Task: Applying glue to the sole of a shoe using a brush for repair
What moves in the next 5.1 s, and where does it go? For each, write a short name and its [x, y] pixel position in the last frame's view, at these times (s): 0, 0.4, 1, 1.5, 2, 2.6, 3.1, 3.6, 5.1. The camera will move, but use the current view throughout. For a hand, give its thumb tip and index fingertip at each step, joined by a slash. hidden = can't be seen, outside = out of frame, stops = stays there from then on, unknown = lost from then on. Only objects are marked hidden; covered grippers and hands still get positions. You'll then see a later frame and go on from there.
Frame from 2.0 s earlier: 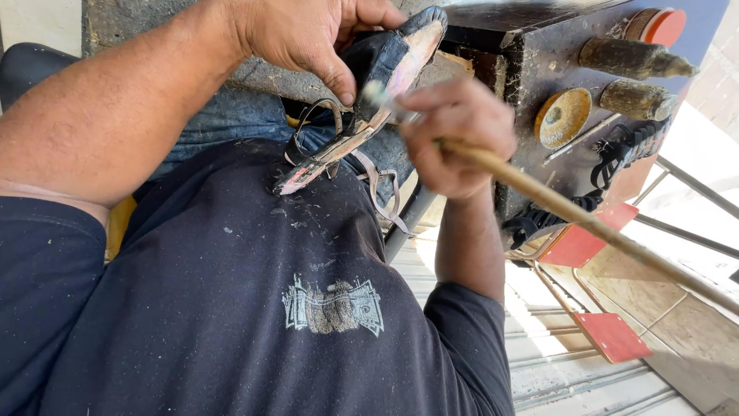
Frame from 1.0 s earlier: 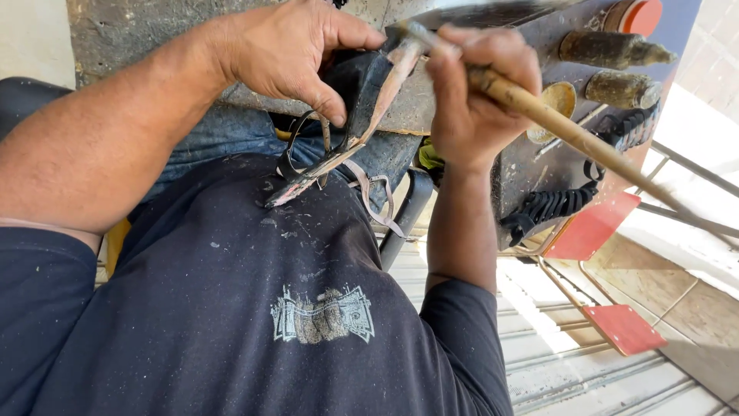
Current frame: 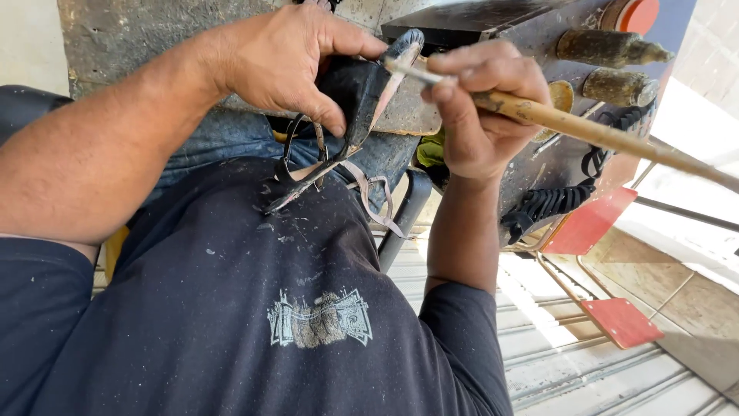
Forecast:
black sandal with pink underside: [352, 121] [343, 113] [298, 96] [309, 95] [317, 106] [341, 116] [343, 123] [334, 126] [332, 132]
long wooden-handled brush: [566, 124] [533, 148] [633, 183] [650, 165] [654, 159] [622, 214] [500, 214] [466, 221] [466, 240]
left hand: [342, 137]/[397, 63] [326, 122]/[379, 46] [277, 78]/[298, 17] [290, 91]/[305, 34] [305, 99]/[317, 50] [330, 112]/[365, 52] [342, 121]/[371, 87] [324, 132]/[357, 94] [333, 134]/[356, 117]
right hand: [431, 85]/[456, 89] [388, 153]/[396, 153] [556, 124]/[561, 127] [573, 115]/[576, 127] [575, 114]/[571, 126] [587, 153]/[593, 151] [377, 155]/[384, 162] [365, 159]/[366, 172] [347, 180]/[348, 193]

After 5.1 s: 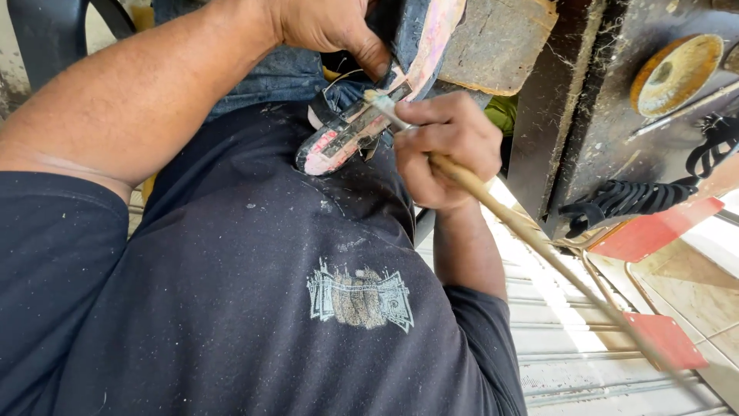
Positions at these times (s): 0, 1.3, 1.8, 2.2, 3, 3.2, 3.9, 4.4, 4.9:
black sandal with pink underside: [387, 81] [453, 12] [439, 10] [426, 7] outside outside outside outside outside
long wooden-handled brush: [531, 237] [606, 37] [567, 36] [510, 31] [635, 166] [620, 158] [653, 184] stops
right hand: [398, 142]/[396, 157] [509, 29]/[517, 65] [479, 28]/[488, 68] [462, 32]/[470, 58] [587, 185]/[615, 177] [585, 178]/[616, 165] outside [692, 144]/outside [679, 153]/[706, 118]

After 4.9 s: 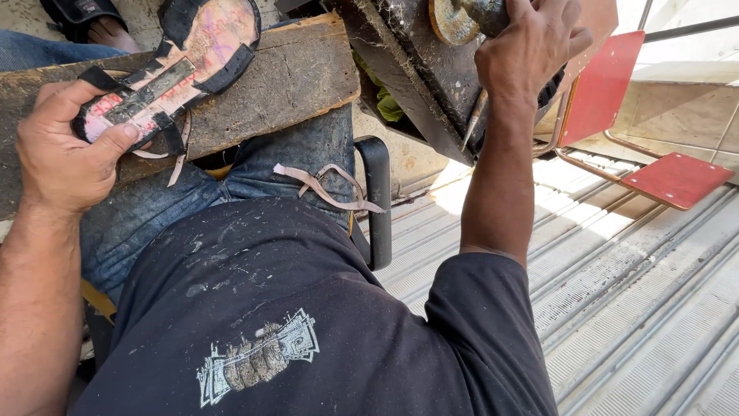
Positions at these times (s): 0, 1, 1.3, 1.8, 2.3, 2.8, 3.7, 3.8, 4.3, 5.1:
black sandal with pink underside: [173, 72] [171, 73] [169, 72] [173, 71] [171, 80] [167, 69] [179, 83] [179, 85] [188, 80] [191, 91]
long wooden-handled brush: [477, 110] [477, 110] [477, 110] [477, 110] [477, 110] [474, 58] [135, 87] [141, 90] [197, 78] [554, 60]
dark glue bottle with nozzle: [491, 14] [512, 24] hidden hidden hidden outside stops
round yellow glue dish: [451, 17] [451, 17] [451, 17] [451, 17] outside outside stops
left hand: [131, 130]/[106, 88] [131, 128]/[104, 82] [130, 126]/[105, 86] [132, 133]/[110, 95] [131, 149]/[104, 96] [135, 130]/[106, 89] [101, 123]/[110, 106] [99, 125]/[106, 119] [121, 104]/[111, 89] [118, 112]/[126, 96]
right hand: [511, 51]/[507, 12] [494, 42]/[523, 22] [504, 4]/outside outside unknown

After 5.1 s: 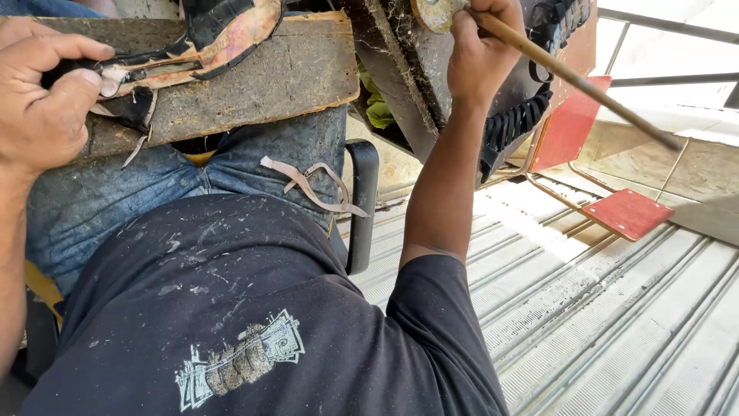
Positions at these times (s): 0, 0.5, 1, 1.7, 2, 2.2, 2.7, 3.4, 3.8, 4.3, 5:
black sandal with pink underside: [179, 60] [174, 62] [182, 45] [172, 40] [172, 39] [171, 39] [176, 39] [176, 41] [178, 36] stops
long wooden-handled brush: [566, 75] [580, 36] [427, 114] [283, 67] [270, 73] [266, 72] [285, 79] [283, 72] [274, 92] [274, 68] [280, 30]
left hand: [91, 70]/[104, 53] [95, 75]/[87, 60] stops
right hand: [459, 17]/[469, 16] outside [371, 55]/[367, 61] [132, 58]/[145, 52] [112, 60]/[129, 56] [104, 62]/[125, 61] [121, 62]/[144, 64] [128, 69]/[147, 65] [132, 75]/[147, 75] [125, 66]/[139, 63] [110, 55]/[127, 50]

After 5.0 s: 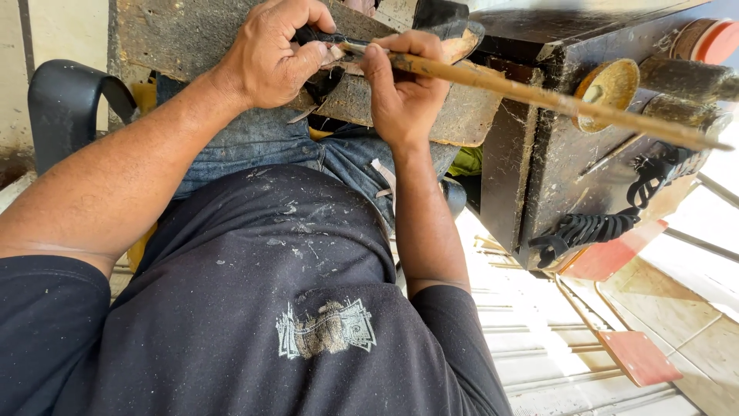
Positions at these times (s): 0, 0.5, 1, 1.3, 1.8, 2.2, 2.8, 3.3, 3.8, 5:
black sandal with pink underside: [398, 44] [398, 50] [377, 59] [357, 110] [354, 119] [357, 119] [347, 123] [345, 115] [337, 117] [359, 89]
long wooden-handled brush: [537, 96] [534, 123] [505, 159] [504, 193] [476, 196] [474, 186] [394, 124] [344, 122] [364, 120] [426, 89]
left hand: [320, 48]/[327, 33] [321, 62]/[330, 29] [332, 52]/[334, 39] [314, 123]/[327, 110] [311, 136]/[320, 135] [314, 133]/[324, 132] [299, 141]/[311, 123] [315, 166]/[308, 141] [291, 150]/[300, 124] [345, 138]/[302, 73]
right hand: [370, 45]/[384, 47] [386, 60]/[399, 64] [384, 93]/[402, 96] [376, 146]/[394, 148] [349, 155]/[362, 161] [403, 135]/[412, 146] [364, 180]/[382, 171] [346, 182]/[361, 169] [348, 164]/[357, 155] [346, 121]/[371, 132]

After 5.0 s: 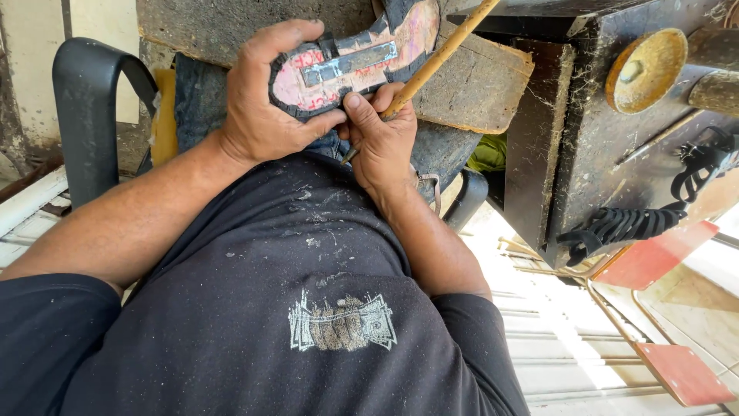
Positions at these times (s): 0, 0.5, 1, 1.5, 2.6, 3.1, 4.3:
long wooden-handled brush: [436, 60] [428, 56] [614, 127] outside [468, 154] [497, 163] [461, 172]
left hand: [348, 110]/[300, 35] [342, 105]/[304, 39] [338, 118]/[316, 32] [334, 112]/[322, 38] [340, 105]/[333, 64] [340, 108]/[331, 65] [337, 111]/[326, 64]
right hand: [352, 96]/[379, 109] [348, 97]/[373, 112] [547, 132]/[508, 123] [654, 85]/[669, 94] [367, 92]/[382, 95] [396, 77]/[404, 85] [392, 77]/[398, 87]

